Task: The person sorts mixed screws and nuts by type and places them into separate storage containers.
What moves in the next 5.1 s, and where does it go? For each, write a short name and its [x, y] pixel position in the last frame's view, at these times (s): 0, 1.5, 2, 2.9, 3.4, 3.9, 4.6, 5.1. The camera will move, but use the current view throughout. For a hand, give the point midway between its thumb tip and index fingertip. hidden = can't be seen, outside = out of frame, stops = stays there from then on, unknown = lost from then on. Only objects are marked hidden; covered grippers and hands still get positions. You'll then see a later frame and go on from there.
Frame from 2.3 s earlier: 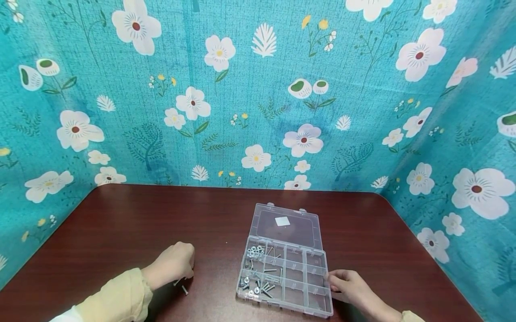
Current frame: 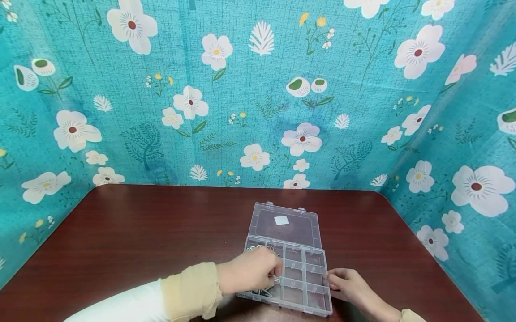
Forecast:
left hand: [277, 279] [190, 292] [186, 292] [231, 289] [268, 282] [276, 282] [231, 269] [199, 273]

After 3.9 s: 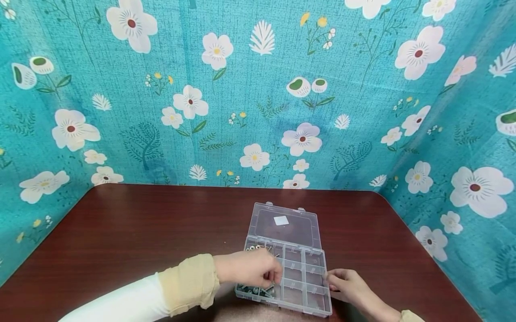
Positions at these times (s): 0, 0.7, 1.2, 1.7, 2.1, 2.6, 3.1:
left hand: [276, 283] [231, 269] [198, 273] [181, 280] [184, 283] [217, 278] unknown

